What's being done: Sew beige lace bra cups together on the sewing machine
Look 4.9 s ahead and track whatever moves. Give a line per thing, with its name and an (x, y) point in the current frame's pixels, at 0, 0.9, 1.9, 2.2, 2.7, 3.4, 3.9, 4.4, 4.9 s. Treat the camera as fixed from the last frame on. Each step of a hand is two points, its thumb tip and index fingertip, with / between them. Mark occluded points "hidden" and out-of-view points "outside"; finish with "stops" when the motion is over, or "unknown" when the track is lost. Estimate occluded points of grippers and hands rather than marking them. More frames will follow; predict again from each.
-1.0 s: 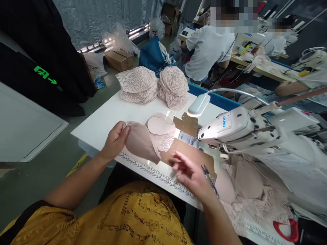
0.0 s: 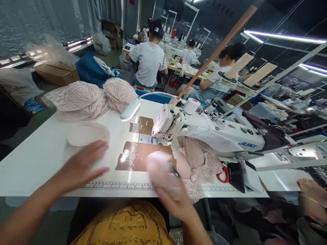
beige lace bra cup with lining: (162, 172) (144, 168) (142, 174) (140, 179) (141, 172) (132, 160) (134, 165) stops
left hand: (105, 170)/(108, 150) (139, 183)/(151, 160) (127, 198)/(145, 163) (128, 178)/(135, 166) (131, 170)/(139, 165) (133, 170)/(136, 158) (131, 178)/(136, 164) (132, 177)/(138, 166) (132, 174)/(137, 165)
right hand: (151, 226)/(152, 224) (142, 180)/(143, 184) (147, 168)/(142, 166) (150, 176)/(145, 175) (149, 170)/(148, 168) (144, 175)/(144, 156) (149, 166)/(151, 152) (150, 164)/(147, 168) (143, 170)/(140, 169)

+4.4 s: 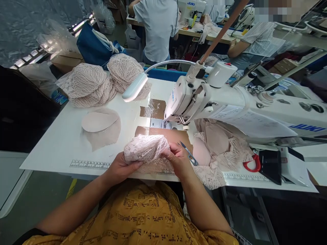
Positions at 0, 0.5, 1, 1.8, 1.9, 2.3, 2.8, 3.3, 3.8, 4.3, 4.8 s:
beige lace bra cup with lining: (147, 151) (145, 152) (147, 153) (150, 157) (151, 155) (152, 155) (139, 168) (140, 168) (139, 170) (140, 169) (143, 166)
left hand: (143, 162)/(149, 152) (143, 160)/(148, 150) (142, 161)/(148, 152) (138, 160)/(144, 152) (133, 153)/(141, 146) (146, 177)/(148, 173) (133, 170)/(140, 157) (136, 167)/(139, 158) (142, 159)/(141, 161) (145, 159)/(143, 156) (147, 157)/(148, 161)
right hand: (162, 150)/(159, 154) (154, 157)/(152, 155) (159, 149)/(157, 153) (161, 152)/(163, 154) (164, 150)/(165, 150) (161, 147)/(163, 146) (145, 169)/(143, 169) (142, 165)/(140, 163) (144, 156)/(146, 162) (144, 155)/(146, 157) (149, 156)/(151, 157)

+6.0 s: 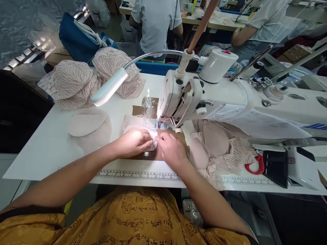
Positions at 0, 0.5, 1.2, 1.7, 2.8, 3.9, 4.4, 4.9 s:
beige lace bra cup with lining: (138, 133) (138, 131) (138, 135) (131, 174) (127, 182) hidden (139, 132) (139, 130)
left hand: (154, 143)/(150, 149) (154, 136)/(156, 136) (145, 137)/(143, 143) (125, 162)/(136, 162) (133, 166)/(135, 171) unknown
right hand: (161, 142)/(156, 141) (161, 141)/(156, 138) (163, 144)/(154, 138) (141, 161)/(143, 139) (138, 160)/(139, 168) (167, 148)/(167, 152) (162, 141)/(155, 141) (164, 140)/(156, 135)

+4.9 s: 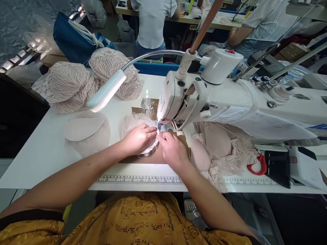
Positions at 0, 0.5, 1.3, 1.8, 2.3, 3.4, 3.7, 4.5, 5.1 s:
beige lace bra cup with lining: (139, 133) (139, 127) (141, 156) (145, 161) (143, 154) (134, 143) stops
left hand: (155, 138)/(158, 135) (154, 133)/(160, 129) (149, 157)/(154, 155) (154, 149)/(158, 139) (151, 145)/(158, 132) (151, 149)/(148, 149) (148, 147)/(148, 149) (145, 146)/(145, 148) (149, 152)/(158, 150)
right hand: (164, 142)/(156, 137) (166, 142)/(157, 132) (164, 140)/(158, 136) (165, 142)/(157, 136) (166, 140)/(158, 133) (170, 153)/(163, 150) (165, 158)/(160, 152) (163, 157)/(157, 154) (165, 160)/(157, 153)

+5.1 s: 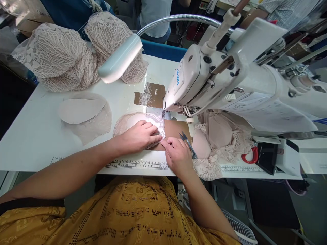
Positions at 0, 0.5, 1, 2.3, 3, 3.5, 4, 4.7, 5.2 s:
beige lace bra cup with lining: (139, 131) (139, 130) (139, 129) (139, 128) (140, 110) (140, 108) (140, 107) (143, 131) (144, 134)
left hand: (153, 139)/(162, 137) (153, 138)/(161, 137) (154, 137)/(163, 130) (150, 131)/(160, 125) (152, 118)/(161, 114) (153, 119)/(163, 118) (152, 117)/(161, 113) (156, 128)/(156, 127) (157, 130)/(161, 125)
right hand: (168, 147)/(160, 140) (171, 144)/(163, 136) (171, 143)/(162, 138) (168, 140)/(162, 134) (169, 129)/(162, 122) (168, 128)/(161, 118) (168, 126)/(161, 119) (171, 125)/(164, 120) (169, 127)/(161, 122)

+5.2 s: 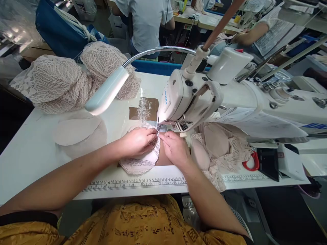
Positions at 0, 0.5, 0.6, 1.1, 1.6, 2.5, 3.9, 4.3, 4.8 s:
beige lace bra cup with lining: (140, 149) (140, 143) (140, 140) (141, 133) (140, 130) (138, 126) stops
left hand: (154, 145)/(157, 138) (152, 140)/(158, 134) (151, 139)/(158, 134) (152, 137)/(158, 135) (154, 136)/(158, 131) (153, 144)/(157, 140) (154, 139)/(154, 137) (156, 134)/(153, 136) (156, 133)/(152, 138)
right hand: (165, 140)/(157, 135) (163, 139)/(158, 133) (163, 138)/(157, 133) (163, 139)/(157, 132) (164, 139)/(157, 135) (163, 140)/(157, 134) (160, 145)/(154, 143) (160, 139)/(156, 135) (158, 142)/(155, 141)

